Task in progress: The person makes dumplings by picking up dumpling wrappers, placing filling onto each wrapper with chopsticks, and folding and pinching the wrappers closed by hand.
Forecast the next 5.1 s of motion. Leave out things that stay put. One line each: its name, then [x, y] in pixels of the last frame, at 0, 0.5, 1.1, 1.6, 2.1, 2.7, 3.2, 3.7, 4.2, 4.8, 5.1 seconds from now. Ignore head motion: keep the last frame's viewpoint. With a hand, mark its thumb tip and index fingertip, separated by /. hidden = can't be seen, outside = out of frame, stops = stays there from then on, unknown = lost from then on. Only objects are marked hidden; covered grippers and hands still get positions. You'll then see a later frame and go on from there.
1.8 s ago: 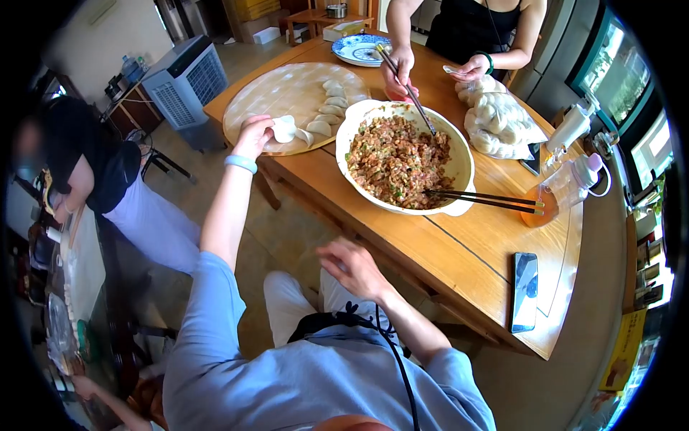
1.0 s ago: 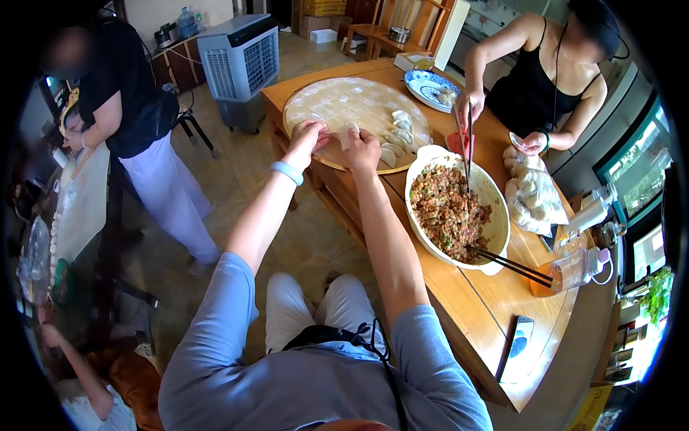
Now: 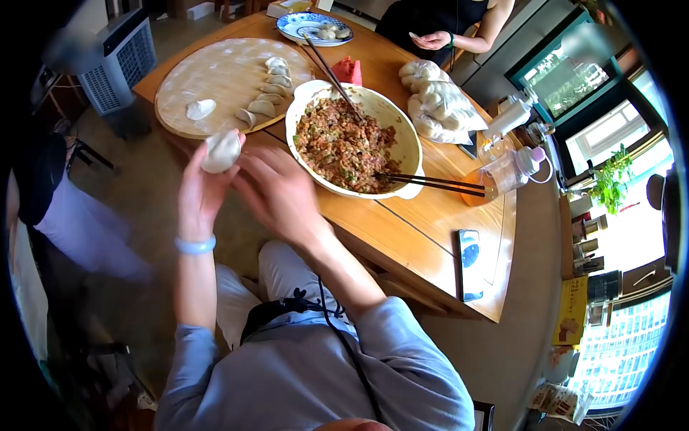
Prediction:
round white dumpling wrapper: [221, 152] [272, 180] [268, 203] [270, 203] [275, 201] [270, 206] [270, 209] [269, 209] [272, 199] [307, 159] [335, 157]
pair of dark chopsticks with gold ends: [435, 183] [434, 178] [428, 150] [381, 142] [385, 164] [399, 170] [407, 156] [403, 145] [397, 171] [427, 158] [431, 162]
left hand: [207, 143]/[228, 132] [262, 178]/[265, 164] [251, 205]/[260, 190] [256, 207]/[263, 189] [263, 205]/[270, 187] [258, 209]/[265, 193] [258, 211]/[265, 194] [258, 214]/[266, 196] [257, 200]/[269, 183] [290, 154]/[308, 144] [317, 146]/[337, 136]
right hand: [244, 180]/[244, 162] [454, 172]/[443, 166] [438, 143]/[426, 139] [367, 137]/[362, 134] [380, 165]/[373, 159] [379, 176]/[374, 172] [398, 152]/[392, 153] [411, 135]/[400, 135] [406, 161]/[392, 164] [458, 156]/[443, 155] [461, 161]/[444, 157]

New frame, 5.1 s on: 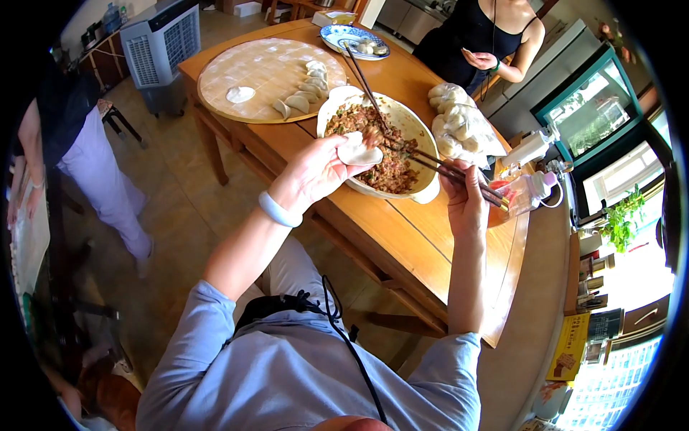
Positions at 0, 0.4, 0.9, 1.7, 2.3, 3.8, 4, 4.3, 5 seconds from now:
round white dumpling wrapper: [358, 151] [356, 152] [337, 145] [305, 144] [332, 154] [311, 166] [312, 167] [305, 166] [310, 163]
pair of dark chopsticks with gold ends: [447, 170] [434, 171] [437, 159] [417, 158] [413, 161] [438, 171] [422, 166] [410, 166] [410, 168]
left hand: [345, 137]/[363, 133] [343, 141]/[361, 137] [320, 134]/[342, 133] [289, 136]/[310, 131] [316, 143]/[337, 140] [293, 157]/[316, 155] [292, 158]/[315, 156] [285, 158]/[309, 155] [291, 153]/[315, 150]
right hand: [474, 169]/[458, 164] [471, 168]/[455, 167] [478, 155]/[459, 156] [433, 148]/[420, 149] [449, 149]/[432, 153] [463, 153]/[448, 157] [436, 154]/[423, 156] [419, 156]/[408, 156] [422, 155]/[410, 156]

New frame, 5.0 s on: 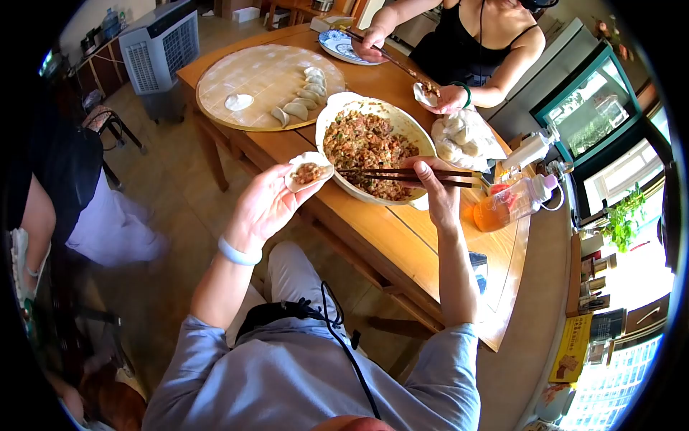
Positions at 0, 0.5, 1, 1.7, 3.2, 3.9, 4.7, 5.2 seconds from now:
round white dumpling wrapper: [309, 171] [313, 167] [321, 172] [321, 176] [274, 242] [274, 247] [286, 258] [256, 278]
pair of dark chopsticks with gold ends: [409, 176] [423, 168] [408, 176] [414, 176] [445, 205] stops
left hand: [290, 162]/[313, 158] [295, 158]/[319, 154] [304, 162]/[328, 158] [304, 167]/[328, 163] [257, 231]/[280, 225] [261, 240]/[281, 232] [280, 250]/[298, 241] [242, 275]/[260, 266]
right hand: [421, 162]/[409, 163] [454, 157]/[437, 157] [448, 168]/[431, 163] [459, 165]/[436, 162] [327, 258]/[323, 253] [293, 261]/[285, 254] [300, 254]/[292, 249] [369, 320]/[296, 280]

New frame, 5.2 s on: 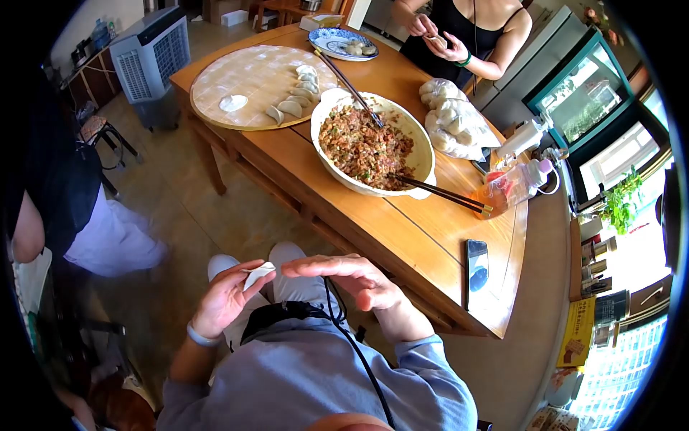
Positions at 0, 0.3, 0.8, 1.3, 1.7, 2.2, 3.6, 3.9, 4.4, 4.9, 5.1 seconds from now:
round white dumpling wrapper: [258, 275] [249, 269] [239, 258] [232, 257] [238, 257] [238, 258] hidden [251, 272] [265, 273] stops
left hand: [244, 272]/[262, 262] [232, 270]/[248, 259] [222, 257]/[240, 248] [214, 255]/[233, 245] [218, 256]/[237, 245] [220, 253]/[241, 245] unknown
right hand: [373, 306]/[299, 271] [346, 345]/[238, 325] [342, 349]/[201, 355] [358, 318]/[267, 303] [379, 305]/[308, 281] [371, 310]/[284, 289] [419, 328]/[334, 303] [509, 334]/[473, 355] [555, 406]/outside [554, 376]/[522, 408] [517, 332]/[478, 342]

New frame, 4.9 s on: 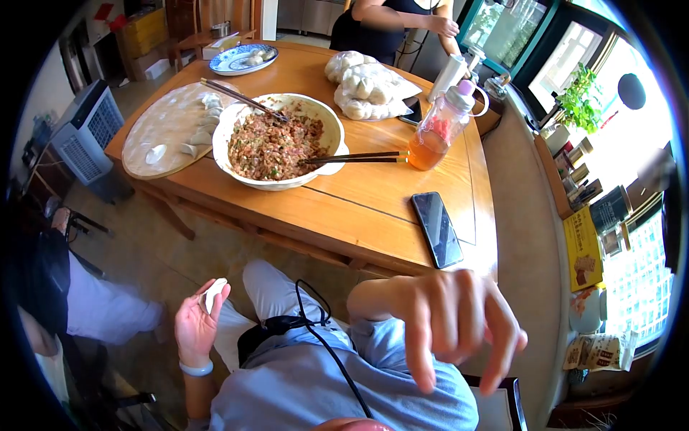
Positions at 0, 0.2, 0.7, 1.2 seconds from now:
round white dumpling wrapper: [214, 293] [210, 294] [197, 277] [201, 281]
left hand: [196, 295]/[213, 280] [193, 294]/[210, 281] [184, 274]/[201, 262] [189, 271]/[206, 263]
right hand: [534, 329]/[488, 386] [435, 285]/[361, 312] [220, 280]/[208, 270] [210, 272]/[205, 266]

